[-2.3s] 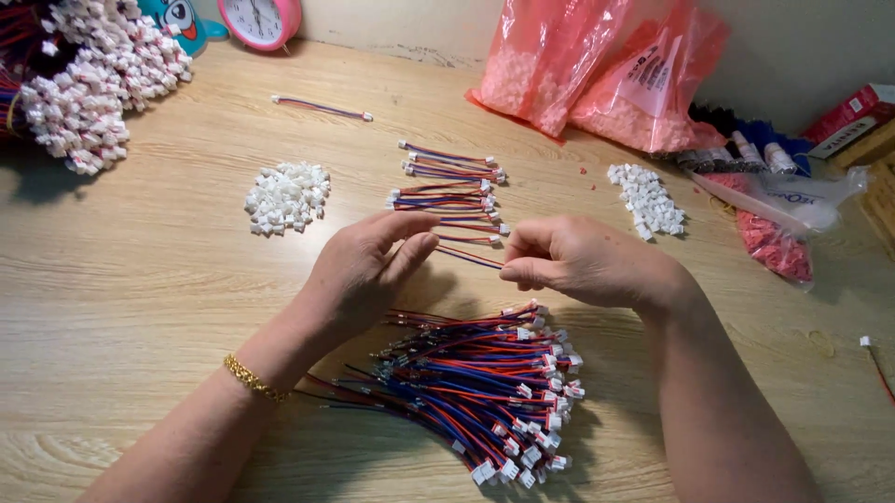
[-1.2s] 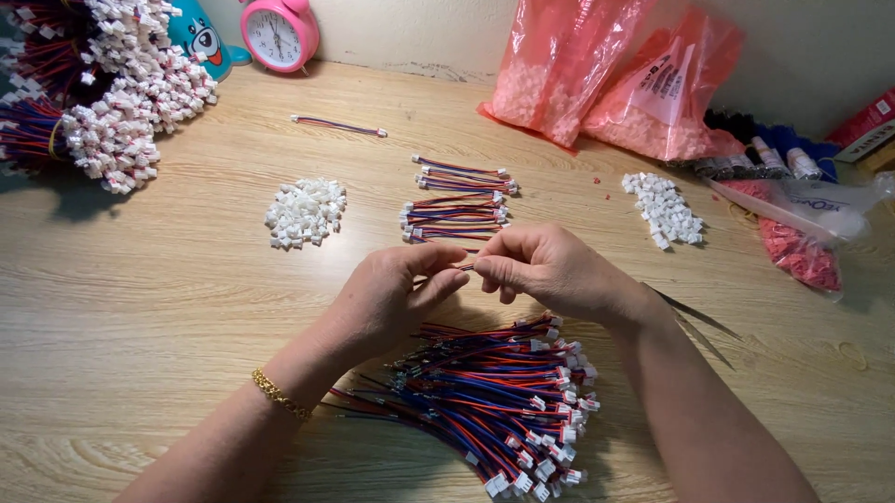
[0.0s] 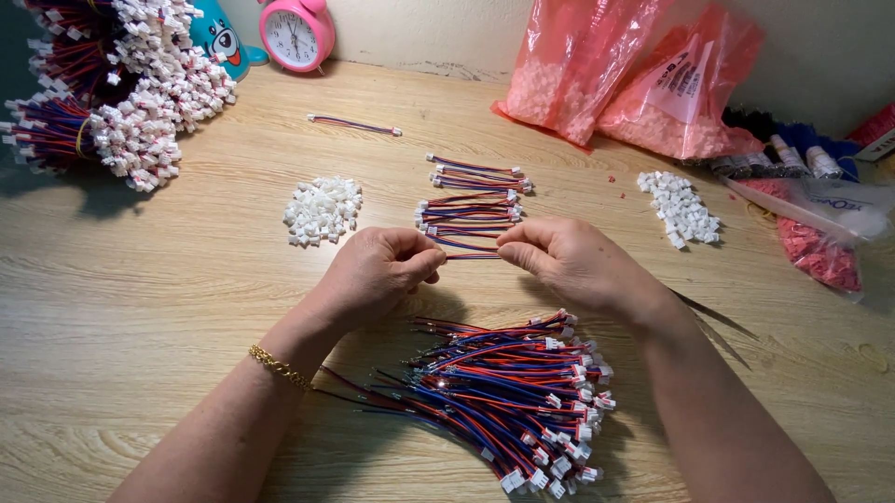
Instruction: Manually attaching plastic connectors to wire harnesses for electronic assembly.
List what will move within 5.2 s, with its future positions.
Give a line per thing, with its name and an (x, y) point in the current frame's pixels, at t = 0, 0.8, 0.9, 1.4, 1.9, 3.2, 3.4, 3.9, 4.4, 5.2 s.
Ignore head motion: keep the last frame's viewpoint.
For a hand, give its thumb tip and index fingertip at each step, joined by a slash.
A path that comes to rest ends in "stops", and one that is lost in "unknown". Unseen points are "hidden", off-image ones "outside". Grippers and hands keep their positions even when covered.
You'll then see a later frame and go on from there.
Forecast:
red and blue wire harness: (473, 256) (469, 262) (455, 259) (453, 245) (455, 244) (454, 238) (455, 240) (457, 248) (453, 242) (450, 235)
left hand: (439, 256)/(443, 262) (444, 255)/(442, 265) (444, 252)/(442, 263) (435, 243)/(433, 241) (439, 245)/(439, 243) (438, 229)/(437, 225) (440, 242)/(442, 242) (444, 243)/(446, 249) (441, 234)/(443, 239) (443, 234)/(447, 244)
right hand: (500, 246)/(492, 251) (487, 250)/(479, 260) (464, 259)/(460, 266) (467, 248)/(466, 259) (469, 254)/(469, 261) (470, 243)/(460, 242) (469, 241)/(461, 242) (466, 254)/(462, 260) (463, 244)/(456, 249) (455, 236)/(449, 242)

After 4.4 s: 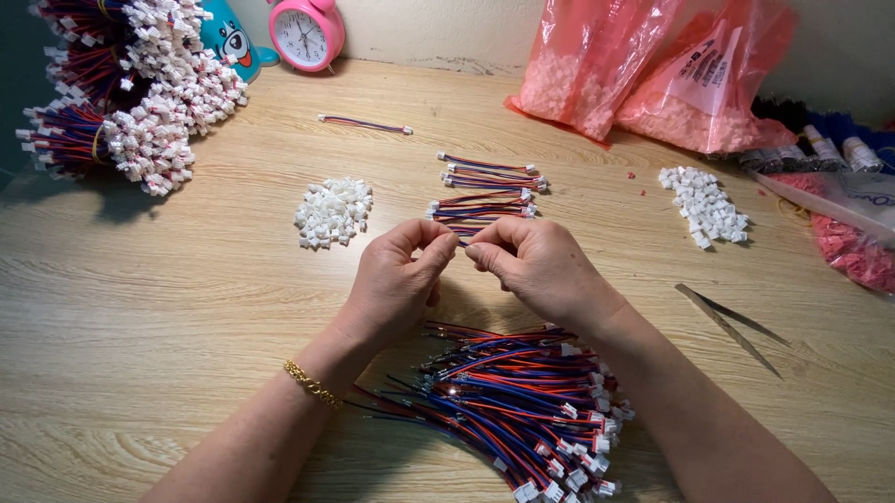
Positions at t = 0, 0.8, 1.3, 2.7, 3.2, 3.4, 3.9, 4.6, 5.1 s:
small white plastic connector: hidden hidden hidden hidden (447, 233) (448, 235) (458, 246) stops
left hand: (452, 237)/(455, 242) (453, 237)/(458, 247) (445, 232)/(452, 245) (364, 230)/(356, 220) (447, 244)/(443, 229) (446, 245)/(447, 231) (450, 247)/(456, 237) stops
right hand: (475, 248)/(467, 253) (466, 239)/(460, 245) (466, 245)/(460, 247) (489, 245)/(482, 246) (487, 251)/(479, 255) (483, 253)/(479, 260) (482, 257)/(482, 266) (486, 259)/(482, 266) (484, 265)/(481, 268)

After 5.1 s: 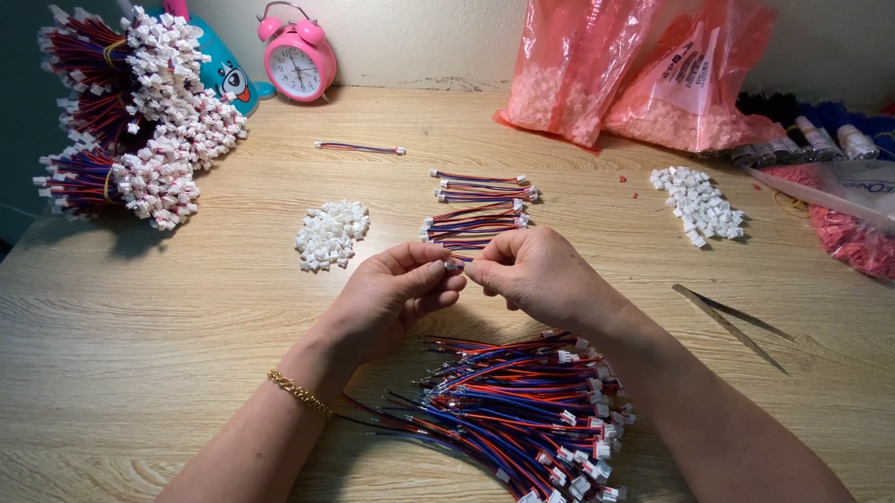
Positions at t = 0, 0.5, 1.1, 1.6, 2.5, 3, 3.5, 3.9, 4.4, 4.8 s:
red and blue wire harness: hidden hidden hidden hidden hidden (519, 344) (525, 348) (510, 339) (513, 292) (513, 270)
small white plastic connector: (450, 264) (452, 265) (455, 269) (457, 268) (429, 249) (429, 249) (429, 249) (429, 249) hidden hidden
left hand: (443, 265)/(449, 256) (442, 264)/(450, 257) (447, 267)/(453, 259) (453, 270)/(458, 262) (473, 286)/(488, 274) (500, 356)/(501, 336) (501, 355)/(498, 350) (475, 283)/(491, 309) (507, 296)/(519, 308) (508, 277)/(508, 278)
right hand: (476, 277)/(474, 281) (474, 276)/(473, 281) (476, 277)/(476, 286) (469, 275)/(468, 286) (556, 341)/(567, 337) (544, 355)/(548, 348) (555, 368)/(566, 361) (562, 327)/(558, 337) (517, 305)/(508, 298) (510, 274)/(520, 279)

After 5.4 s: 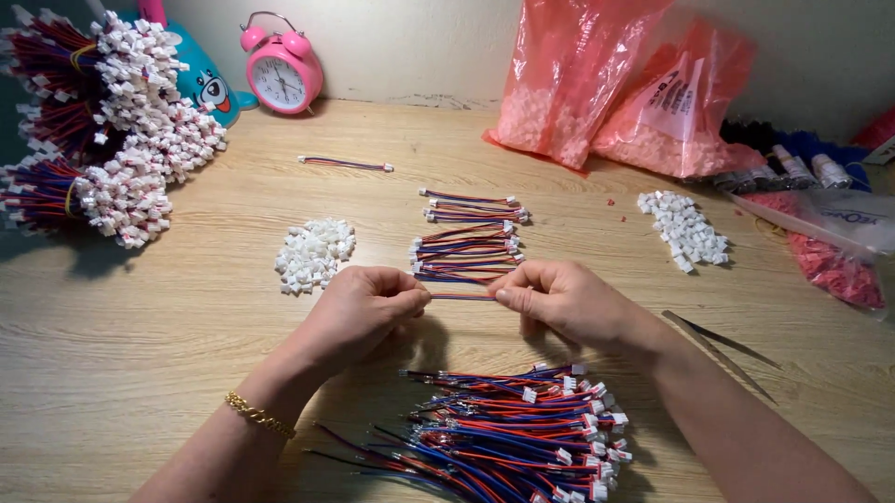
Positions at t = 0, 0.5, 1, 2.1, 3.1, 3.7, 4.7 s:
red and blue wire harness: (460, 296) (466, 271) (455, 283) (440, 272) (443, 271) (447, 265) (448, 279)
left hand: (425, 306)/(428, 308) (420, 285)/(420, 287) (429, 291)/(428, 295) (427, 275)/(428, 277) (425, 265)/(429, 271) (429, 267)/(430, 276) (432, 268)/(433, 278)
right hand: (495, 286)/(501, 300) (512, 262)/(517, 274) (479, 270)/(474, 257) (453, 272)/(451, 280) (450, 270)/(446, 268) (459, 265)/(455, 265) (456, 283)/(454, 289)

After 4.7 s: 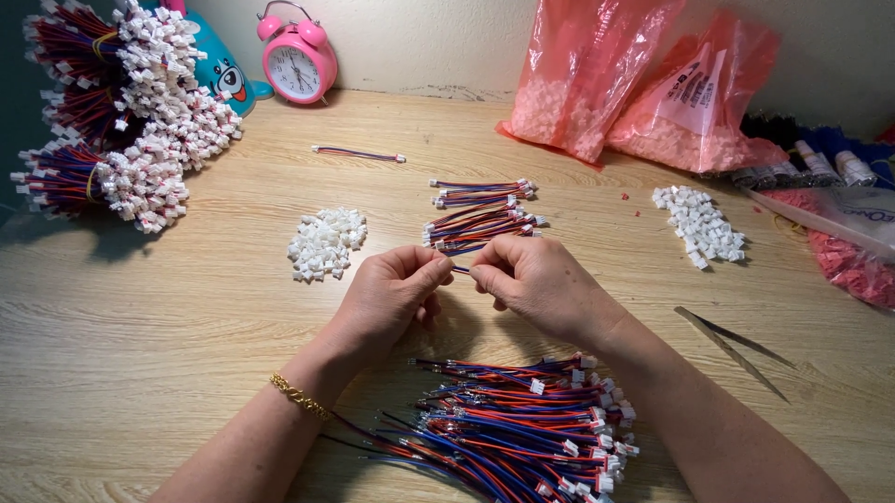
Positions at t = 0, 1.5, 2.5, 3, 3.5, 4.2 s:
left hand: (449, 258)/(449, 268) (445, 262)/(449, 268) (456, 282)/(466, 271) (453, 273)/(460, 265) stops
right hand: (473, 273)/(470, 279) (471, 263)/(466, 268) (478, 258)/(475, 261) (476, 264)/(474, 269) (473, 270)/(470, 276) (470, 275)/(468, 278)

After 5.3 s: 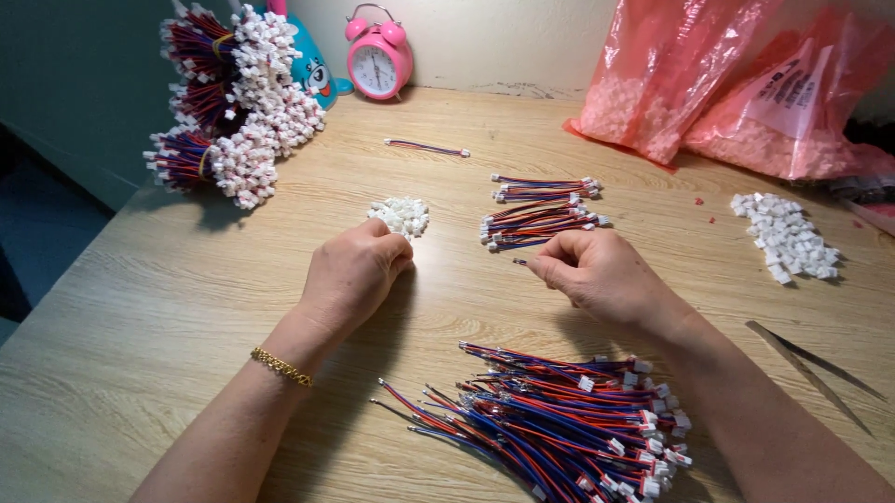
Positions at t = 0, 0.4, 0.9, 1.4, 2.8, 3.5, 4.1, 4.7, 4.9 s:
left hand: (407, 262)/(403, 259) (508, 263)/(507, 253) (505, 269)/(510, 257) (506, 273)/(514, 261) (510, 271)/(513, 260) (520, 272)/(517, 271) (512, 263)/(514, 268) (511, 265)/(514, 265) (514, 262)/(515, 253)

